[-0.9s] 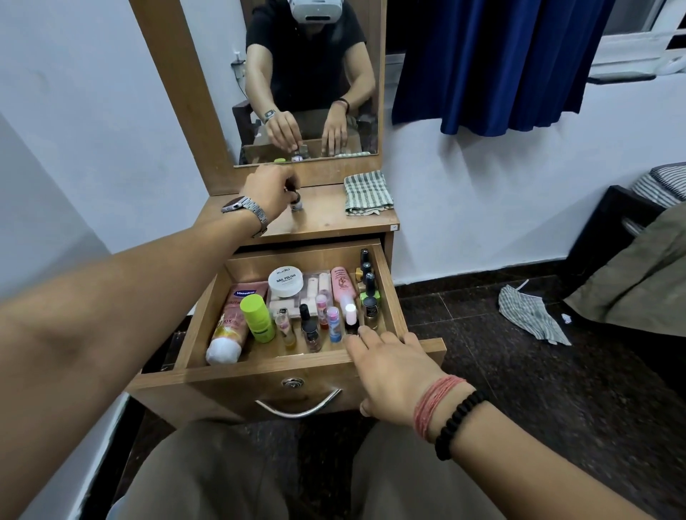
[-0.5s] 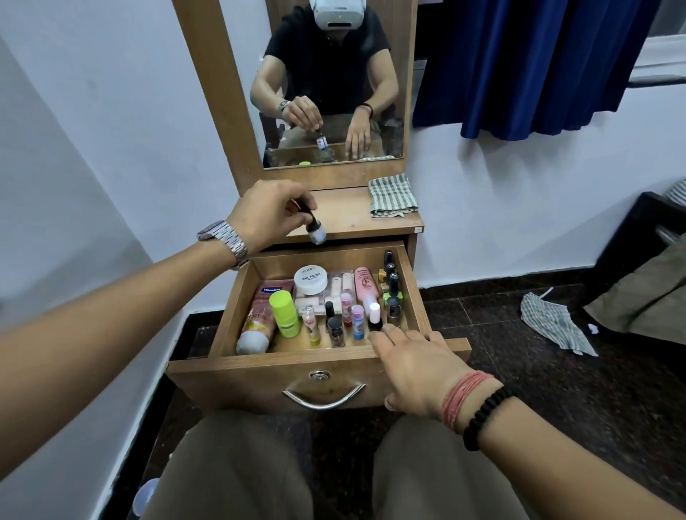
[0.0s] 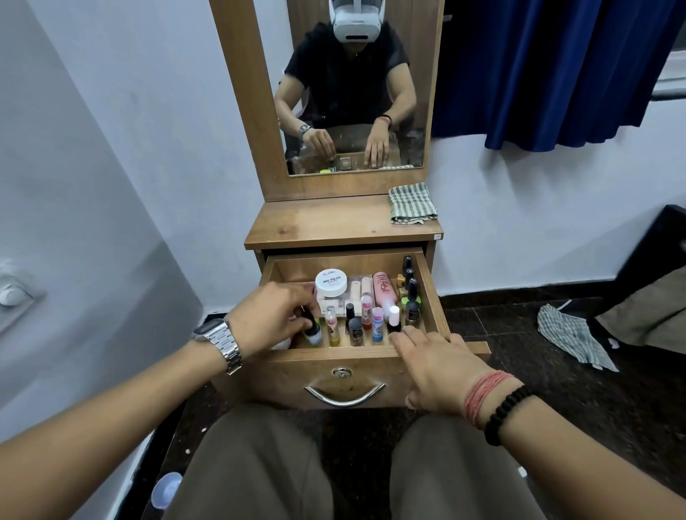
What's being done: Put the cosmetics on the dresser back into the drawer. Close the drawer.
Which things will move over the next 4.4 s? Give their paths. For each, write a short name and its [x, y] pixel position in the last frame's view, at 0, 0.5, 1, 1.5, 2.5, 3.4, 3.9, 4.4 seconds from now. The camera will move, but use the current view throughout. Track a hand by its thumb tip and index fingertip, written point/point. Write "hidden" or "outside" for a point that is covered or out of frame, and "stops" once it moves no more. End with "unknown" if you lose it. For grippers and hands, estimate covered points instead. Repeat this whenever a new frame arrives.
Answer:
wooden drawer with metal handle: [342, 375] [342, 375] [342, 375] [341, 375] [340, 328] [342, 273] [342, 265] [343, 265]
left hand: [309, 323]/[317, 317] [305, 333]/[318, 330] [302, 340]/[315, 338] [301, 347]/[309, 334] [283, 316]/[279, 260] [293, 259]/[288, 237] [293, 249]/[286, 233] [280, 246]/[289, 232]
right hand: [401, 396]/[388, 329] [403, 396]/[388, 331] [404, 396]/[391, 333] [428, 362]/[396, 339] [411, 314]/[405, 252] [417, 241]/[406, 228] [419, 231]/[407, 227] [396, 248]/[402, 226]

